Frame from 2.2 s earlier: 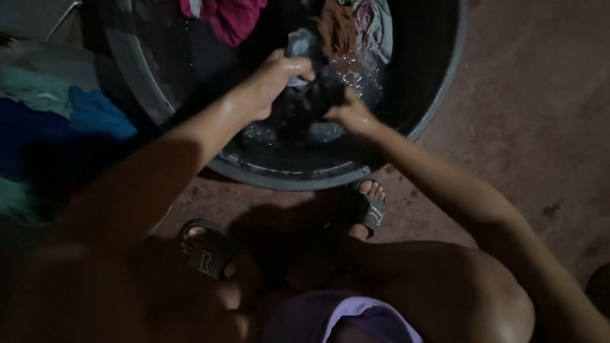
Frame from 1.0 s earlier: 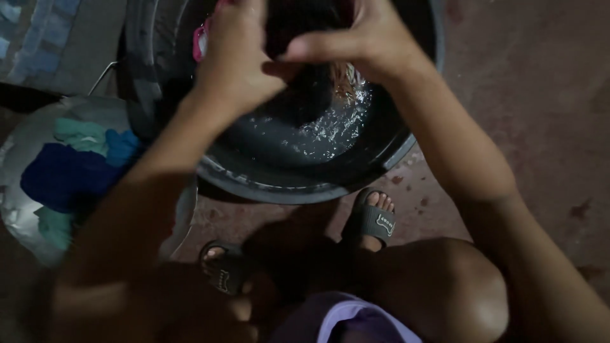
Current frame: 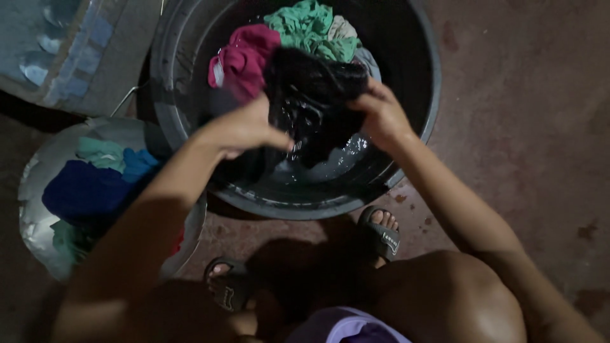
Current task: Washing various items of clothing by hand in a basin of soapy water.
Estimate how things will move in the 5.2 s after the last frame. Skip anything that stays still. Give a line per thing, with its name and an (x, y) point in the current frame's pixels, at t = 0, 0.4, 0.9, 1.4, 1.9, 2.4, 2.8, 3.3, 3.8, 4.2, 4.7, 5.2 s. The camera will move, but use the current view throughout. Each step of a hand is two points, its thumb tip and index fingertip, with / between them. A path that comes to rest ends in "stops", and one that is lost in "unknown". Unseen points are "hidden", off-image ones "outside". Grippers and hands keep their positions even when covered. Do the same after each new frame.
black garment with grey patch: (313, 103) (304, 134) (300, 131) (298, 131) (302, 141) (297, 136) (272, 154) (287, 106) (292, 116) (300, 125) (303, 104) (296, 112)
left hand: (290, 149)/(284, 96) (270, 121)/(260, 121) (298, 161)/(290, 136) (282, 151)/(289, 128) (300, 147)/(287, 137) (289, 134)/(276, 136) (255, 111)/(257, 120) (297, 98)/(292, 69) (254, 126)/(255, 125) (288, 129)/(301, 126) (256, 75)/(282, 67) (296, 106)/(299, 87)
right hand: (354, 104)/(349, 82) (348, 123)/(348, 88) (312, 149)/(311, 128) (315, 152)/(313, 127) (297, 177)/(304, 155) (296, 156)/(296, 148) (278, 155)/(283, 138) (293, 163)/(299, 97) (331, 92)/(326, 92) (289, 163)/(277, 134) (337, 84)/(322, 86) (312, 120)/(295, 151)

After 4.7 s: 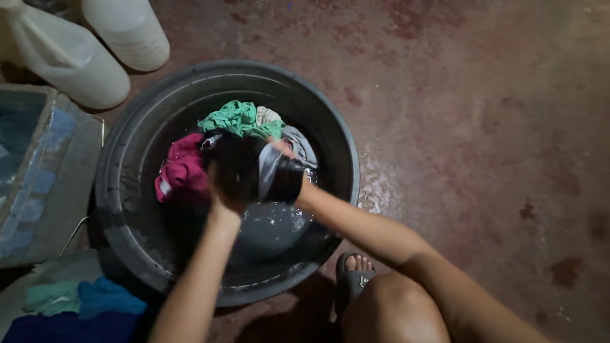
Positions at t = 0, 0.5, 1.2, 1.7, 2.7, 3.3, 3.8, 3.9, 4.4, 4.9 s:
black garment with grey patch: (253, 170) (250, 177) (242, 158) (288, 189) (258, 146) (267, 144) (274, 176) (274, 178) (257, 172) (145, 215)
left hand: (205, 156)/(227, 144) (247, 172)/(246, 156) (203, 141)/(185, 158) (301, 201)/(299, 177) (268, 121)/(241, 95) (279, 135)/(268, 120) (307, 204)/(313, 194) (305, 204)/(311, 186) (307, 200)/(323, 181) (99, 209)/(59, 206)
right hand: (277, 146)/(265, 151) (267, 179)/(259, 212) (279, 143)/(253, 137) (261, 161)/(258, 165) (206, 159)/(207, 168) (246, 142)/(237, 131) (242, 178)/(255, 180) (241, 182)/(241, 181) (223, 169)/(233, 171) (169, 205)/(158, 207)

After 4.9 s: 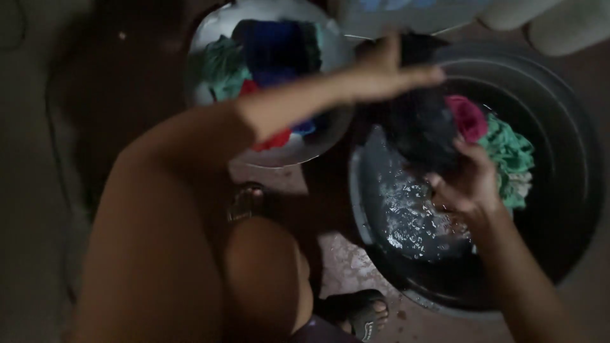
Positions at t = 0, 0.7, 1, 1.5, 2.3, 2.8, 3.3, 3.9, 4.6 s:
black garment with grey patch: (421, 114) (297, 60) (309, 60) (330, 65) stops
brown garment: (461, 191) (461, 191) (461, 191) (461, 191) (437, 198) (385, 224) (375, 194) (383, 172) (407, 183)
left hand: (440, 80)/(401, 34) (278, 87)/(301, 45) (293, 100)/(311, 70) (384, 137)/(401, 124) (413, 156)/(436, 146) (379, 213)/(386, 216) (388, 142)/(386, 145) (422, 88)/(416, 85) (408, 233)/(410, 207)
right hand: (459, 141)/(432, 124) (305, 117)/(304, 75) (314, 131)/(314, 94) (387, 201)/(386, 185) (415, 224)/(412, 202) (411, 215)/(430, 208) (422, 246)/(432, 236) (459, 247)/(457, 242) (464, 231)/(467, 221)

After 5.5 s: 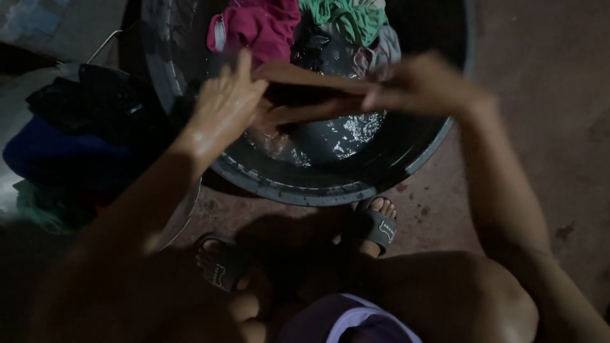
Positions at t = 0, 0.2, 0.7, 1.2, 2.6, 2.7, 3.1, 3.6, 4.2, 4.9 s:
brown garment: (300, 100) (294, 116) (300, 118) (294, 134) (294, 128) (289, 130) (286, 127) (290, 120) (286, 106) (266, 133)
left hand: (248, 110)/(254, 89) (237, 157)/(252, 101) (292, 142)/(277, 103) (262, 118)/(284, 108) (284, 179)/(293, 134) (278, 177)/(292, 132) (254, 146)/(253, 107) (275, 156)/(273, 132) (300, 126)/(303, 87) (266, 147)/(271, 134)
right hand: (370, 103)/(373, 86) (359, 110)/(368, 106) (314, 148)/(296, 121) (332, 123)/(322, 117) (316, 160)/(305, 130) (313, 144)/(303, 123) (317, 126)/(315, 85) (306, 142)/(303, 114) (290, 81)/(282, 84) (292, 150)/(290, 109)

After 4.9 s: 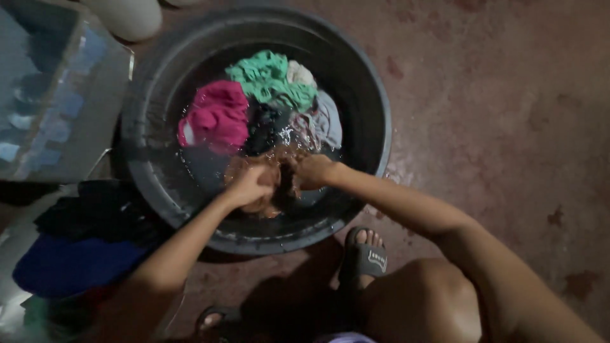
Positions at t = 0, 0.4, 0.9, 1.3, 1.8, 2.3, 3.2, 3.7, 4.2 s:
brown garment: (267, 179) (280, 151) (258, 148) (244, 165) (252, 124) (296, 124) (292, 137) (295, 146) (276, 126)
left hand: (269, 192)/(272, 179) (302, 161)/(284, 129) (243, 155)/(220, 141) (250, 153)/(268, 141) (212, 120)/(234, 100) (287, 154)/(260, 127) (281, 137)/(264, 119) (330, 179)/(339, 167) (251, 99)/(256, 98)
right hand: (294, 189)/(284, 153) (278, 178)/(268, 157) (292, 153)/(295, 113) (249, 201)/(251, 141) (300, 118)/(302, 106) (325, 90)/(304, 86) (318, 98)/(309, 104) (271, 139)/(262, 141) (285, 103)/(266, 105)

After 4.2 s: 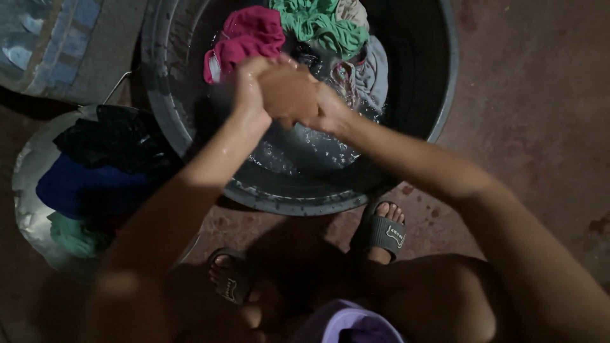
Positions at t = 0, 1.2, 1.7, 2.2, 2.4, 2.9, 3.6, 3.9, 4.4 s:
brown garment: (289, 93) (318, 132) (325, 135) (287, 88) (181, 123) (107, 270) (114, 260) (100, 303) (93, 281)
left hand: (266, 58)/(271, 58) (340, 172)/(350, 164) (338, 158)/(348, 148) (262, 59)/(264, 57) (119, 93)/(134, 94) (159, 261)/(131, 245) (114, 254)/(74, 255) (71, 323)/(53, 332) (82, 282)/(59, 289)
right hand: (302, 69)/(281, 68) (288, 121)/(288, 119) (280, 121)/(281, 117) (295, 57)/(282, 81) (209, 97)/(204, 100) (170, 263)/(139, 255) (178, 256)/(138, 251) (180, 248)/(139, 241) (182, 261)/(141, 251)

